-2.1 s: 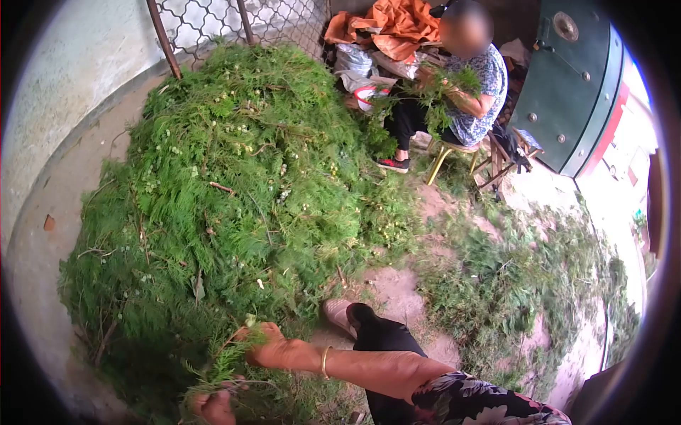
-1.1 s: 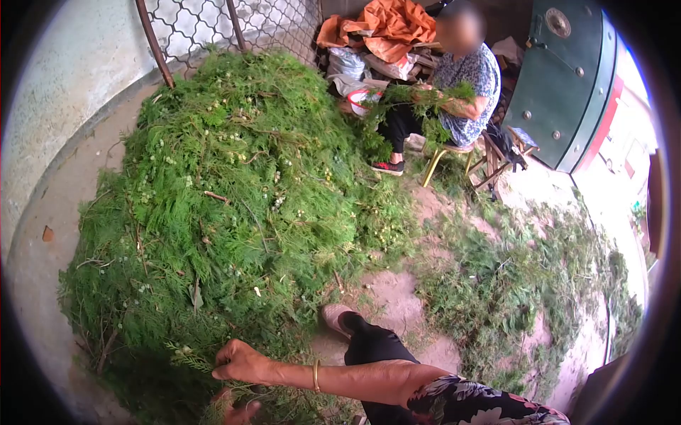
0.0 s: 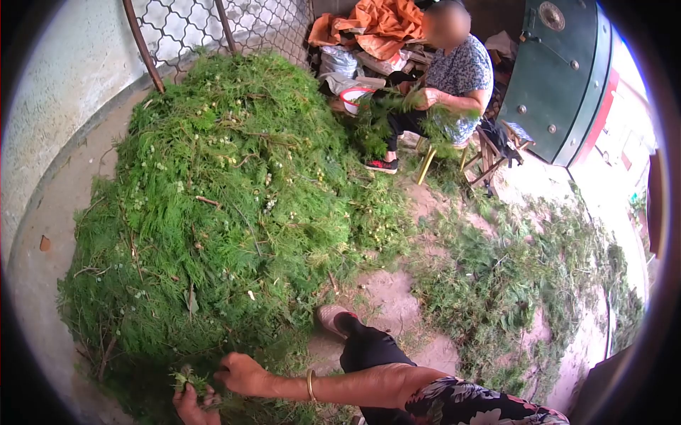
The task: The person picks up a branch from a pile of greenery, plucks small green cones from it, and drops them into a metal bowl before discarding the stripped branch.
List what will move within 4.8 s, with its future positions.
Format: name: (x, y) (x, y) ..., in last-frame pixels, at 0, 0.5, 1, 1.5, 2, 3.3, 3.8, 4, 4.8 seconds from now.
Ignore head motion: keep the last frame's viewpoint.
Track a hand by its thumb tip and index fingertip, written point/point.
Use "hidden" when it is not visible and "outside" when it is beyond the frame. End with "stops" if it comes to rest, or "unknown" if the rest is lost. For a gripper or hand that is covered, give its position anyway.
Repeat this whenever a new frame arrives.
leafy cypress sprig with pale stems: (191, 380) (204, 382) (200, 387) (212, 394) (211, 385) (176, 404) (264, 399) (260, 413) (186, 367)
left hand: (197, 392)/(197, 378) (221, 390)/(216, 378) (212, 394)/(208, 384) (222, 402)/(214, 391) (216, 402)/(207, 387) (137, 398)/(135, 388) (245, 401)/(262, 390) (243, 404)/(266, 398) (138, 383)/(166, 367)
right hand: (219, 376)/(225, 372) (215, 384)/(211, 383) (215, 367)/(215, 362) (200, 376)/(210, 385) (204, 373)/(205, 376) (251, 407)/(257, 405) (218, 360)/(221, 364) (219, 353)/(225, 364) (249, 402)/(260, 400)

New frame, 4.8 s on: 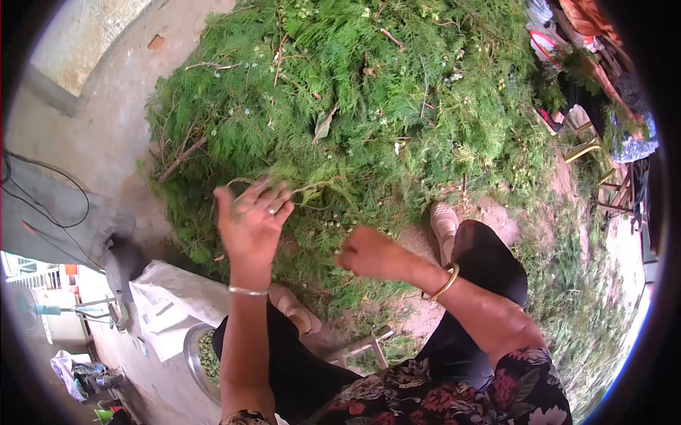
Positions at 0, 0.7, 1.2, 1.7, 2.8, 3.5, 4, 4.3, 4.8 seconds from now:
small thin cypress sprig: hidden hidden hidden (328, 208) (319, 215) (302, 222) (309, 213) (287, 219) (301, 218)
left hand: (217, 187)/(270, 178) (338, 160)/(330, 145) (314, 223)/(314, 215) (323, 219)/(324, 222) (313, 221)/(316, 220) (288, 223)/(290, 223) (300, 216)/(306, 215) (263, 202)/(284, 202) (328, 217)/(327, 220)
right hand: (343, 261)/(355, 264) (383, 178)/(386, 201) (373, 213)/(377, 225) (363, 202)/(370, 219) (327, 223)/(326, 222) (342, 183)/(344, 188) (363, 160)/(365, 172) (370, 157)/(365, 164) (334, 206)/(340, 206)

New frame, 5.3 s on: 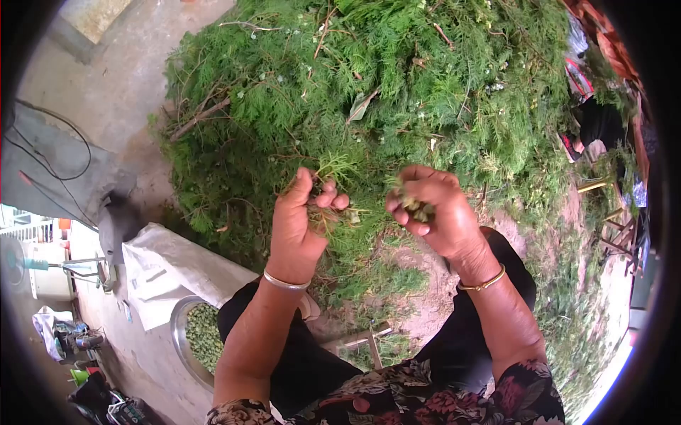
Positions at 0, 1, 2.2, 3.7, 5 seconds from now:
small thin cypress sprig: (328, 181) (286, 166) hidden hidden hidden
handful of small green cones: (416, 207) (393, 222) (492, 170) hidden hidden
left hand: (300, 167)/(312, 177) (264, 160)/(272, 165) (536, 249)/(541, 212) (191, 341)/(191, 345) (337, 157)/(333, 160)
right hand: (405, 177)/(399, 185) (371, 239)/(367, 232) (496, 134)/(484, 147) (410, 186)/(413, 186) (419, 184)/(424, 167)

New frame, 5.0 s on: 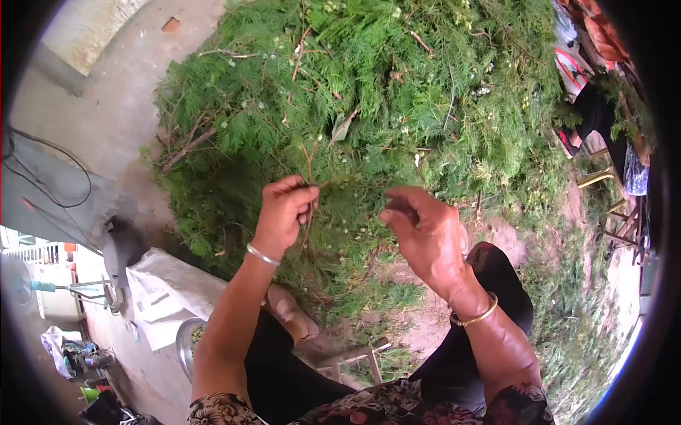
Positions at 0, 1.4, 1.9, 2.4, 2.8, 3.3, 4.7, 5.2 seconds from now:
forked cypress branch with brown stem: (311, 191) (313, 244) (314, 258) (321, 271) (328, 282) (336, 278) (312, 241) (255, 192)
handful of small green cones: hidden hidden hidden hidden hidden hidden (366, 228) (409, 220)
left hand: (310, 188)/(307, 191) (318, 264)/(296, 275) (314, 282)/(294, 286) (317, 292)/(302, 292) (323, 305)/(313, 300) (326, 304)/(323, 303) (328, 251)/(329, 252) (227, 194)/(236, 198)
right hand: (388, 214)/(394, 196) (398, 214)/(388, 192) (375, 211)/(361, 210) (381, 204)/(378, 201) (358, 229)/(350, 225) (359, 238)/(355, 237) (372, 209)/(361, 213) (411, 192)/(400, 203)

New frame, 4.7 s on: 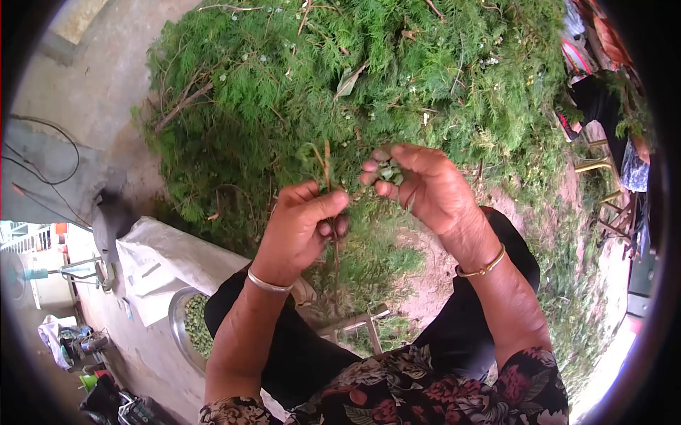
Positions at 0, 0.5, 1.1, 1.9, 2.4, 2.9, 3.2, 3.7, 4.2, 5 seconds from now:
forked cypress branch with brown stem: (329, 186) (260, 138) hidden hidden hidden hidden hidden hidden hidden hidden
handful of small green cones: (389, 172) (429, 169) (456, 172) (441, 188) (460, 178) (475, 189) (464, 188) (449, 198) (441, 196) (441, 201)
left hand: (347, 196)/(347, 199) (229, 141)/(239, 145) (358, 162)/(351, 155) (312, 187)/(315, 187) (296, 198)/(299, 198) (360, 206)/(358, 199) (328, 183)/(325, 184) (341, 188)/(337, 186) (343, 195)/(343, 193) (338, 197)/(340, 199)
right hand: (397, 151)/(384, 156) (433, 140)/(421, 151) (464, 140)/(453, 150) (442, 156)/(433, 170) (459, 148)/(449, 161) (476, 156)/(471, 180) (466, 159)/(465, 191) (449, 172)/(450, 200) (441, 168)/(444, 201) (440, 176)/(442, 206)

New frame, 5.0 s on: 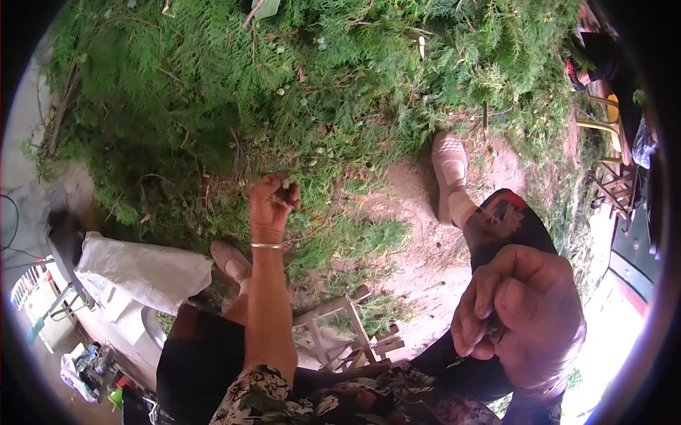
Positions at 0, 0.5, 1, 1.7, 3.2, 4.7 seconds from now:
handful of small green cones: (494, 327) (506, 321) (517, 320) hidden (520, 313) hidden
few loose green cones: (283, 194) (299, 178) (312, 164) (363, 172) (326, 181) (420, 375)
left hand: (281, 176)/(285, 177) (309, 161)/(308, 160) (313, 163)/(308, 163) (365, 172)/(367, 172) (325, 172)/(324, 166) (470, 365)/(467, 357)
right hand: (513, 277)/(486, 305) (528, 274)/(499, 299) (539, 273)/(511, 296) (559, 264)/(536, 289) (542, 249)/(514, 294) (564, 413)/(443, 359)

